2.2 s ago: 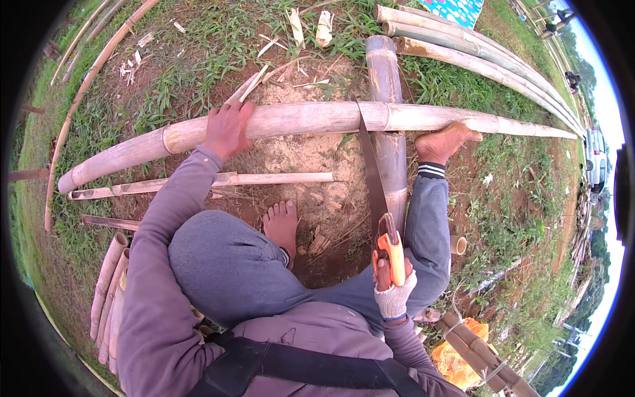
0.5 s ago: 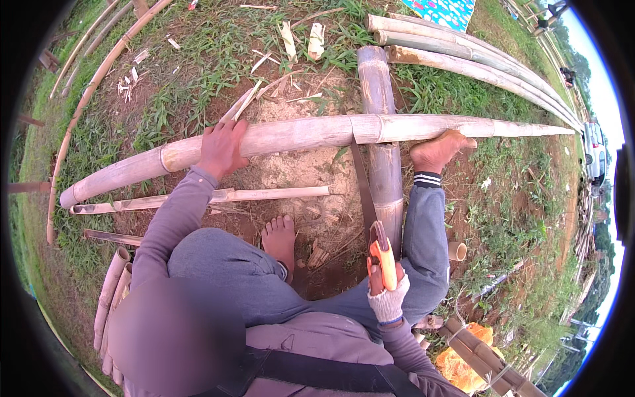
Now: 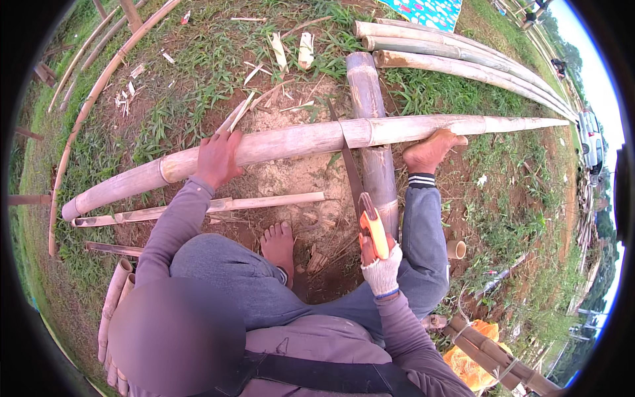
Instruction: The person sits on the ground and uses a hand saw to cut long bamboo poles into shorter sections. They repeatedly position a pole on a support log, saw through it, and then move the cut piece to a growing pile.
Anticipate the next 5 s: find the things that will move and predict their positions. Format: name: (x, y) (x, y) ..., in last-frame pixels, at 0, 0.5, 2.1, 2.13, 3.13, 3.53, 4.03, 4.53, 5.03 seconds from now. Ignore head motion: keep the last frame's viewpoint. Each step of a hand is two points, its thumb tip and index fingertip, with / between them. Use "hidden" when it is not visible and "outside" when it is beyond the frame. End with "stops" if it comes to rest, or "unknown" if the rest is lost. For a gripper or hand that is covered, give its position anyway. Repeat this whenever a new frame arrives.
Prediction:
hand saw with orange handle: (361, 194) (356, 145) (352, 146) (350, 143) (351, 191) (358, 225) (352, 197) (345, 173) (345, 159)
long bamboo pole: (327, 137) (333, 137) (390, 141) (389, 135) (386, 136) (369, 135) stops
right hand: (365, 238)/(370, 224) (357, 204)/(364, 194) (352, 194)/(359, 195) (351, 184)/(358, 186) (352, 229)/(360, 224) (352, 255)/(360, 250) (352, 230)/(361, 228) (347, 214)/(355, 215) (346, 205)/(355, 206)

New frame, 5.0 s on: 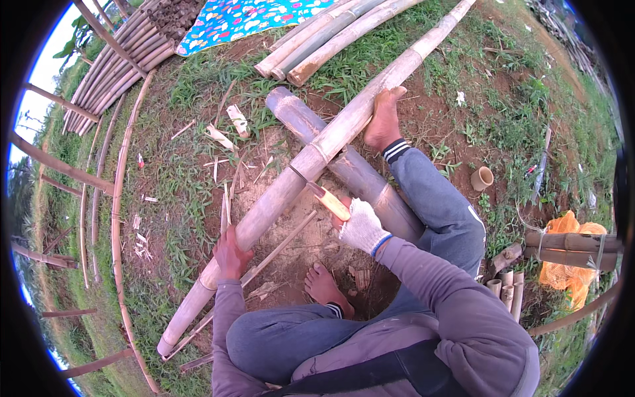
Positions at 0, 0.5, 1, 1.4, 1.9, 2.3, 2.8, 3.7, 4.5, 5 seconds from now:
hand saw with orange handle: (315, 188) (322, 196) (333, 211) (334, 211) (332, 208) (357, 210) (427, 129) (454, 166) stops
long bamboo pole: (319, 152) (322, 149) (319, 151) (322, 147) (323, 145) (321, 153) (386, 81) stops
short thick bamboo section: hidden hidden hidden hidden hidden hidden (238, 274) (246, 308) (204, 332) outside
left hand: (249, 252)/(232, 226) (248, 253)/(231, 228) (246, 251)/(230, 228) (246, 251)/(230, 227) (247, 251)/(232, 227) (245, 265)/(228, 240) (257, 282)/(232, 260) (274, 291)/(254, 279) (194, 329)/(197, 315) outside
right hand: (342, 222)/(352, 216) (343, 226)/(352, 219) (349, 234)/(361, 232) (340, 215)/(349, 213) (359, 241)/(357, 242) (379, 244)/(379, 229) (465, 168)/(465, 154) (346, 223)/(338, 207) (298, 207)/(290, 184) (215, 362)/(206, 333)

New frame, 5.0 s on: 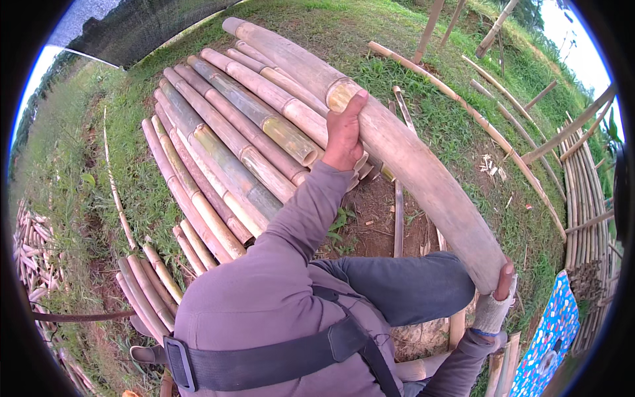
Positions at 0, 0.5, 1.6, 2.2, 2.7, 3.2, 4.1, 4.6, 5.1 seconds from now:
long bamboo pole: outside outside outside outside (482, 365) (480, 328) (458, 283) (469, 269) (469, 269)
short thick bamboo section: (372, 119) (249, 138) hidden hidden hidden hidden hidden hidden hidden
thin split bamboo strip: (407, 117) (407, 117) (407, 117) (407, 117) (407, 117) (407, 117) (442, 250) (443, 204) (450, 204)
left hand: (363, 92)/(363, 93) (239, 114)/(214, 112) (472, 329)/(487, 334) (451, 359)/(470, 358) (445, 185)/(470, 190) (459, 195)/(455, 202) (440, 193)/(435, 198) (429, 249)/(436, 231) (423, 248)/(429, 243)
right hand: (501, 268)/(498, 262) (451, 272)/(471, 257) (401, 360)/(400, 362) (394, 363)/(394, 365) (462, 380)/(461, 377) (457, 288)/(456, 288) (422, 314)/(423, 317) (414, 326)/(415, 328) (432, 327)/(435, 336)

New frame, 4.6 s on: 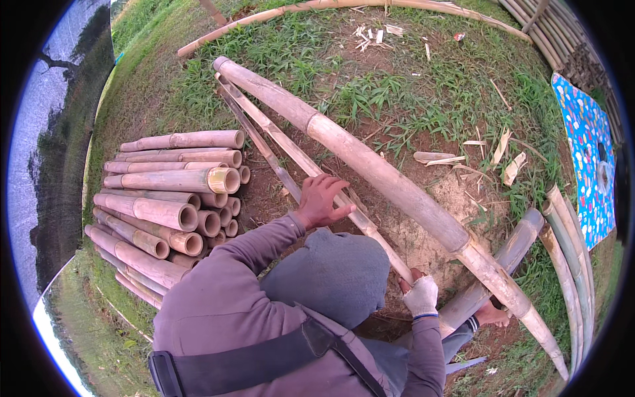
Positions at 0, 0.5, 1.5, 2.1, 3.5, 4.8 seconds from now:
hand saw with orange handle: (464, 365) (464, 365) (464, 365) (464, 365) (467, 388) (464, 302)
thin split bamboo strip: (303, 161) (297, 164) (350, 159) (396, 177) stops
left hand: (351, 204)/(345, 176) (342, 210)/(345, 197) (360, 185)/(366, 160) (429, 225)/(442, 211) (437, 215)/(445, 207) (444, 222)/(451, 219)
right hand: (406, 285)/(411, 284) (422, 281)/(435, 285) (440, 255)/(446, 261) (442, 247)/(457, 241) (430, 391)/(439, 392) (434, 330)/(451, 327)

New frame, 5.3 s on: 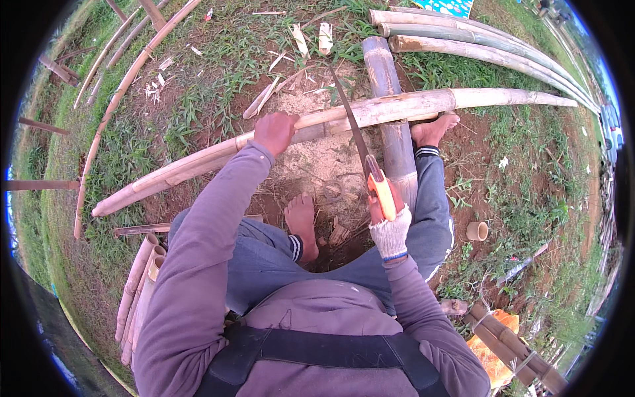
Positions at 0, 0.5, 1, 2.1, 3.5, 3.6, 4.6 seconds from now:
hand saw with orange handle: (363, 149) (357, 126) (345, 127) (346, 121) (352, 177) (358, 191) (363, 154)
long bamboo pole: (337, 119) (337, 119) (337, 119) (326, 124) (317, 130) (317, 131) (336, 125)
thin split bamboo strip: (226, 148) (198, 155) (177, 200) stops
left hand: (290, 128)/(295, 118) (282, 134)/(288, 120) (218, 286)/(243, 194) (264, 160)/(260, 128) stops
right hand: (374, 199)/(381, 178) (368, 165)/(377, 148) (365, 163)/(374, 151) (371, 155)/(379, 144) (383, 221)/(394, 203) (383, 241)/(394, 219) (381, 200)/(389, 185)

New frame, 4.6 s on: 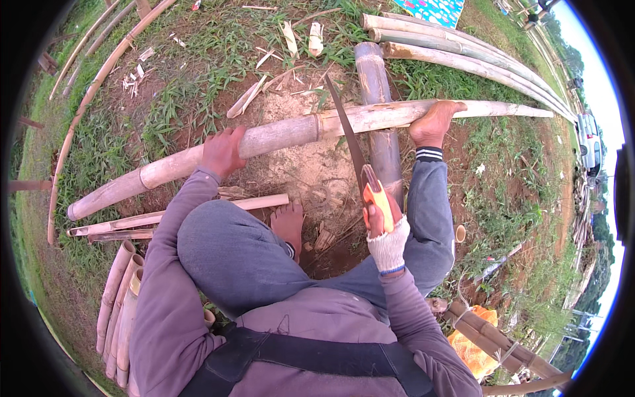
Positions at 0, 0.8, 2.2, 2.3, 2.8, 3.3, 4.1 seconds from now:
hand saw with orange handle: (360, 164) (349, 157) (361, 167) (361, 198) (355, 186) (346, 155) (350, 161)
long bamboo pole: (310, 128) (297, 130) (308, 129) (294, 129) stops
right hand: (368, 204)/(372, 188) (365, 196)/(369, 180) (367, 203)/(370, 186) (377, 239)/(380, 216) (376, 229)/(379, 209) (367, 198)/(370, 182) (371, 199)/(374, 185)

